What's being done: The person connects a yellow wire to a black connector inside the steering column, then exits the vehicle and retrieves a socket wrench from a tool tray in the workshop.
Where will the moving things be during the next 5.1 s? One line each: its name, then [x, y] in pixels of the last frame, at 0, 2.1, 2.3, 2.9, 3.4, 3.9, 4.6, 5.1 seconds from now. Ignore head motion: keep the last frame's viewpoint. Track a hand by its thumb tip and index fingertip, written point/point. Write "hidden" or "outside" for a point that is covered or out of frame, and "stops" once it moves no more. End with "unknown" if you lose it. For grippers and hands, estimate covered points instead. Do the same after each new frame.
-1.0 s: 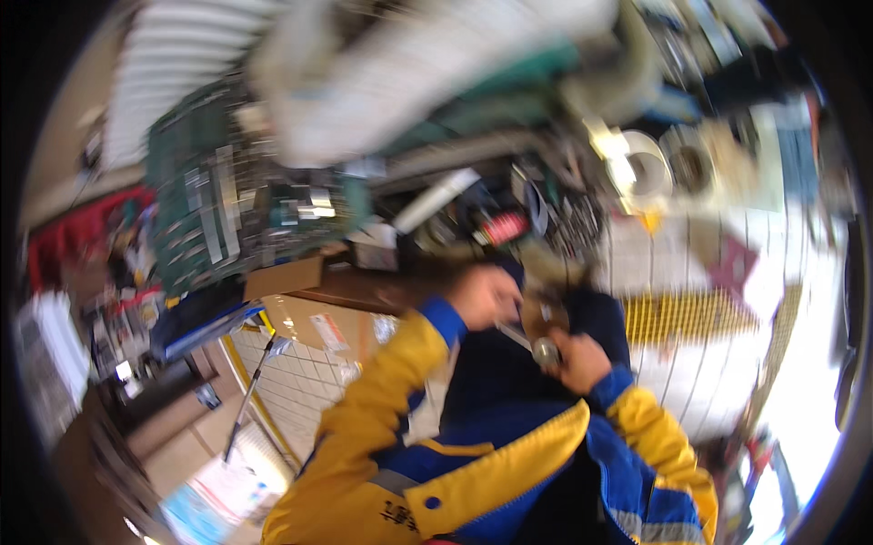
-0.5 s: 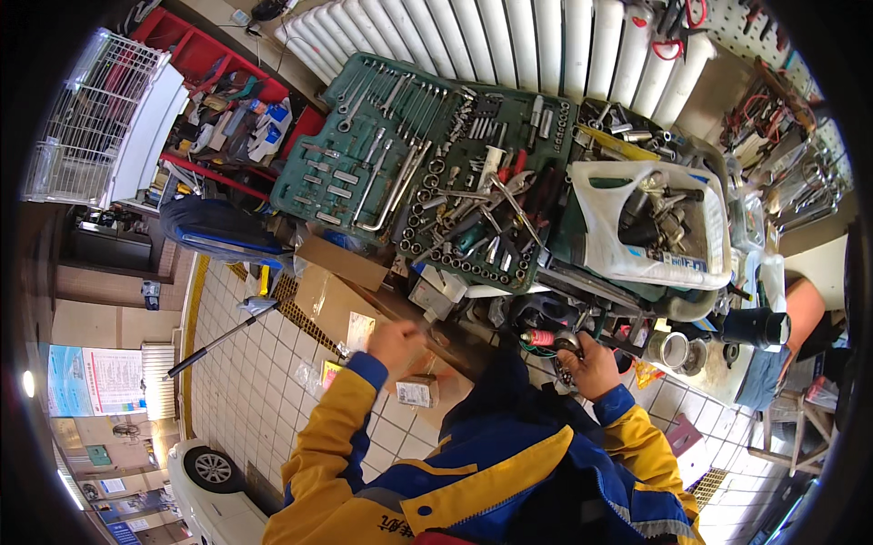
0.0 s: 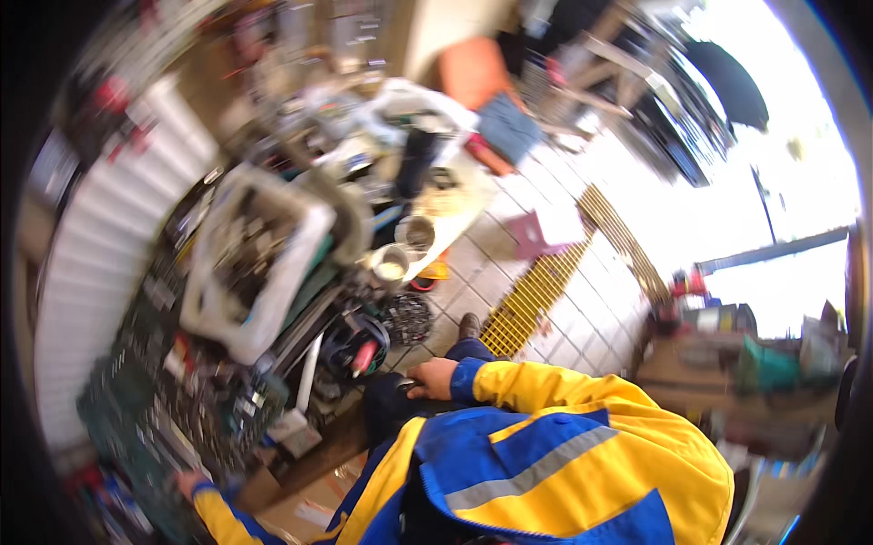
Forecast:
metal ratchet socket wrench: [408, 384] [693, 238] [695, 217] [725, 202] [742, 191] [747, 174] [743, 179] [749, 184]
left hand: [197, 466]/[184, 468] [693, 234]/[696, 233] [696, 209]/[691, 214] [642, 191]/[639, 196] [711, 188]/[710, 191] [732, 165]/[731, 166] [742, 175]/[741, 176] [747, 182]/[746, 183]
right hand: [410, 396]/[415, 382] [694, 243]/[686, 239] [700, 221]/[692, 219] [726, 203]/[724, 201] [743, 193]/[740, 189] [748, 175]/[745, 175] [744, 181]/[743, 182] [750, 184]/[749, 186]

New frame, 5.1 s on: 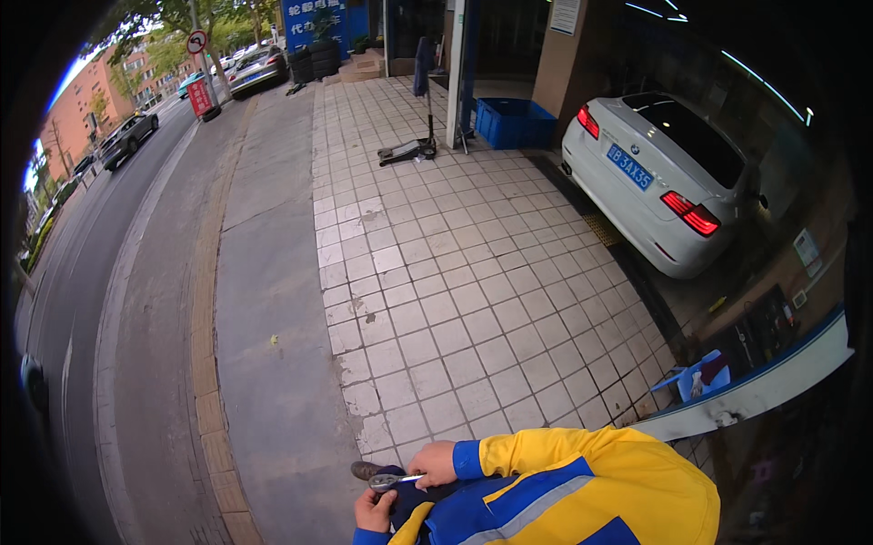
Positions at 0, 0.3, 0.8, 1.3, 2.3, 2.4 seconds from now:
metal ratchet socket wrench: [383, 481] [301, 437] [170, 449] [133, 461] hidden hidden
left hand: [392, 493]/[393, 488] [297, 451]/[306, 454] [174, 450]/[180, 455] [134, 461]/[136, 463] unknown
right hand: [419, 487]/[423, 480] [315, 445]/[314, 440] [171, 439]/[172, 437] [130, 449]/[133, 449] unknown

